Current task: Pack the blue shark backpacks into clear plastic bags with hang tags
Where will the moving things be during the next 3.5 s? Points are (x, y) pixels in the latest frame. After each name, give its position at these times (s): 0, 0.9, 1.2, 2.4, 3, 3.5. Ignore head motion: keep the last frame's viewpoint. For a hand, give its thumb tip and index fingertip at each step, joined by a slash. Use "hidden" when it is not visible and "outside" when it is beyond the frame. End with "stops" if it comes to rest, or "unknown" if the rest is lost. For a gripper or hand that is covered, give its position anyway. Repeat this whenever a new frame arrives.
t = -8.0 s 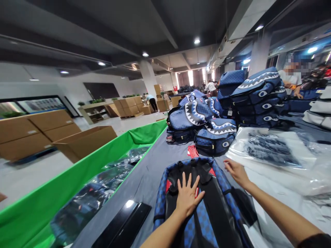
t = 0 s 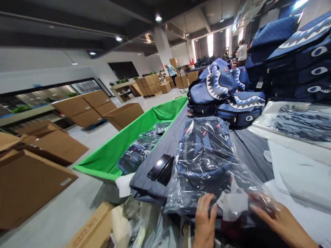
clear plastic bag: (209, 169) (209, 171) (209, 171) (209, 174) (213, 178) (213, 165)
dark hang tag with barcode and white sheet: (234, 210) (234, 216) (244, 225) (257, 229) (245, 218) hidden
left hand: (210, 202)/(214, 203) (231, 205)/(229, 203) (237, 208)/(232, 204) (249, 213)/(256, 209) (249, 226)/(251, 223) (240, 153)/(240, 150)
right hand: (254, 202)/(252, 201) (245, 207)/(240, 206) (254, 210)/(241, 221) (262, 228)/(253, 217) (259, 188)/(247, 181) (265, 178)/(255, 171)

